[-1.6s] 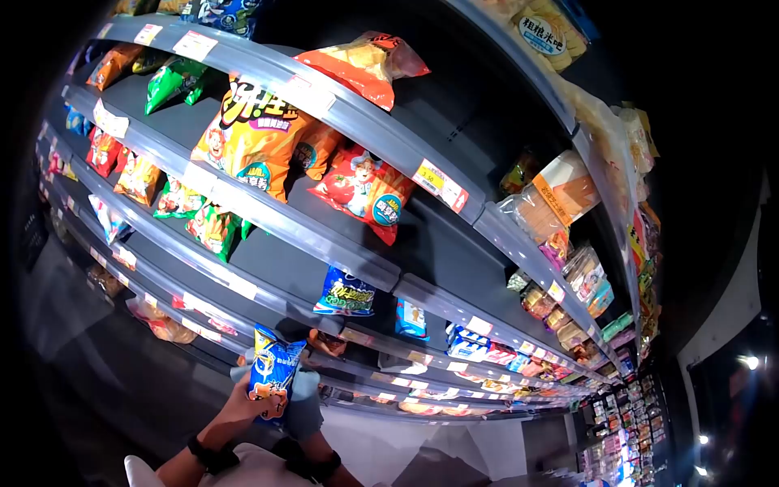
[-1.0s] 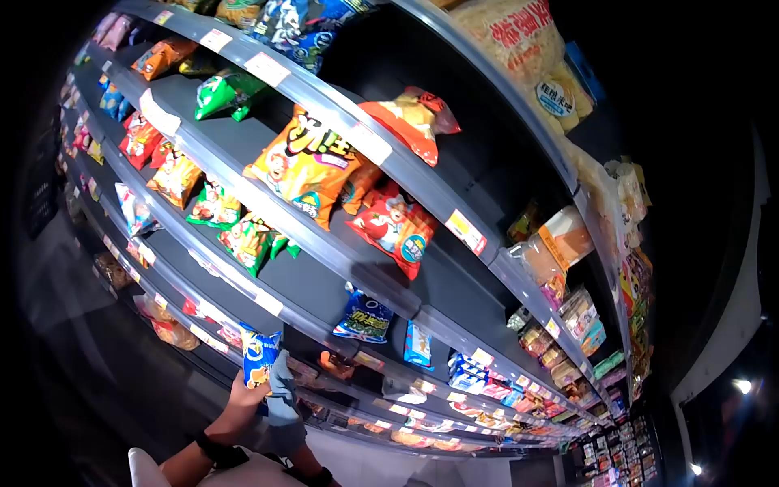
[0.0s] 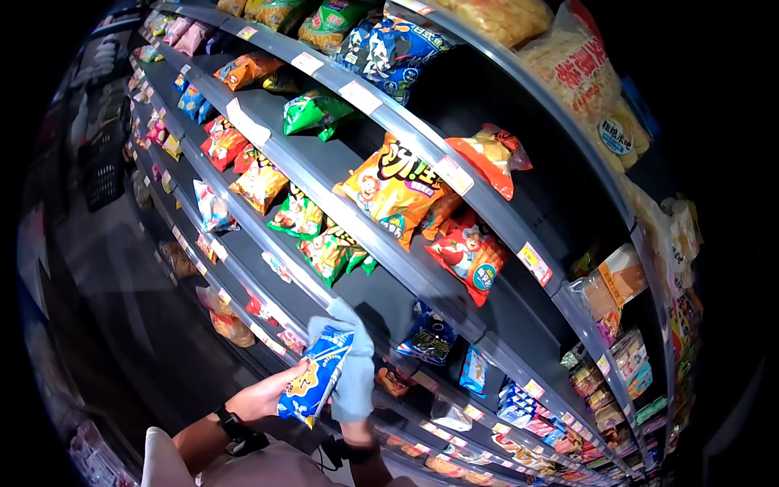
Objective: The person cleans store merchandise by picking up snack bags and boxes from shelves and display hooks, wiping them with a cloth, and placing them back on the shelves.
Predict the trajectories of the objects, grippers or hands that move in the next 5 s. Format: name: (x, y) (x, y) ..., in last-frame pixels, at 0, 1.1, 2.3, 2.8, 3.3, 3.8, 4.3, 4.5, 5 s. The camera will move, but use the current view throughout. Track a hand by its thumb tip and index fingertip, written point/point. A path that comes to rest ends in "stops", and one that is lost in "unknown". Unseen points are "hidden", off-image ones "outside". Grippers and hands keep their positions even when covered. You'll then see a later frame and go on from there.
small blue and yellow snack bag: (315, 375) (333, 379) (474, 374) (526, 395) (545, 366) stops
light blue cleaning cloth: (353, 365) (362, 361) (480, 430) (506, 456) (507, 473) (496, 473) (494, 483) (493, 480) (494, 462)
light blue snack pouch with white label: (475, 370) (475, 370) (475, 370) (475, 370) (475, 370) (479, 372) (491, 372) (491, 403) (489, 443)
left hand: (308, 371)/(324, 376) (342, 382)/(339, 364) (487, 398)/(479, 400) (558, 400)/(546, 404) (560, 394)/(572, 378) (473, 394)/(488, 386) (493, 382)/(496, 376) (498, 408)/(499, 403) (487, 456)/(483, 451)
right hand: (350, 346)/(347, 330) (356, 389)/(354, 371) (461, 440)/(477, 429) (492, 465)/(503, 457) (495, 478)/(507, 471) (489, 479)/(494, 472) (487, 486)/(489, 482) (485, 483)/(488, 478) (480, 468)/(492, 459)

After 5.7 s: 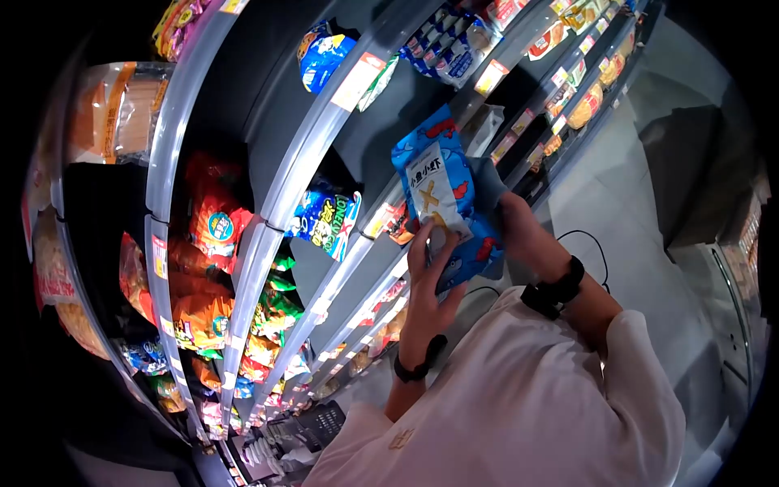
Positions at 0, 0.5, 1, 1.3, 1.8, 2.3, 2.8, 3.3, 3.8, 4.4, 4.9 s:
light blue cleaning cloth: (488, 189) (498, 189) (484, 207) (495, 209) (408, 271) (428, 257) (452, 294) (366, 337) (309, 403) (266, 408) (268, 419)
light blue snack pouch with white label: (443, 195) (444, 199) (427, 212) (450, 231) (360, 231) (410, 224) (357, 143) (357, 143) (357, 143) hidden hidden
left hand: (461, 276)/(453, 239) (438, 247)/(433, 237) (437, 247)/(415, 209) (424, 233)/(430, 216) (381, 259)/(376, 240) (382, 239)/(392, 224) (376, 223)/(378, 209) (360, 369)/(353, 364) (306, 416)/(305, 415) (273, 417)/(272, 420) (270, 424)/(273, 426)
right hand: (482, 189)/(456, 190) (508, 196)/(483, 197) (496, 207)/(470, 211) (497, 212)/(475, 206) (430, 306)/(418, 292) (463, 287)/(454, 273) (458, 288)/(442, 257) (373, 313)/(372, 316) (309, 380)/(310, 388) (260, 400)/(260, 401) (263, 416)/(263, 415)

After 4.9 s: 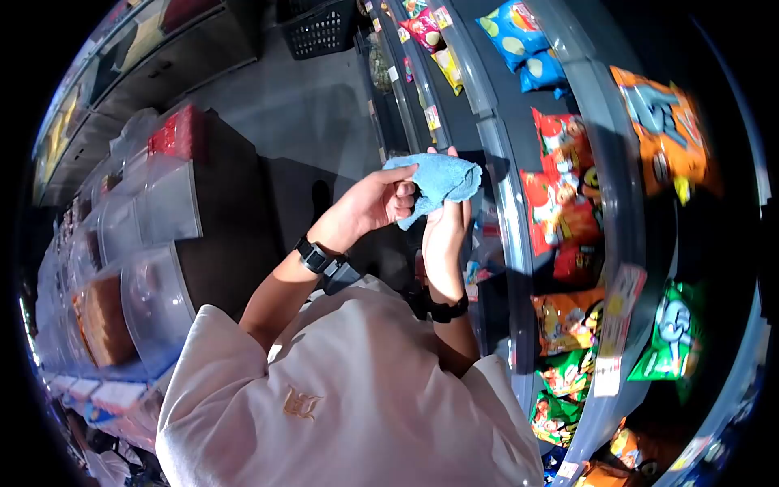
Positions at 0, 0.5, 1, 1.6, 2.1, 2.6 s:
light blue cleaning cloth: (436, 183) (373, 34) outside outside outside outside
left hand: (411, 163)/(402, 181) outside outside outside outside outside
right hand: (456, 179)/(451, 152) (392, 30)/(371, 23) outside outside outside outside

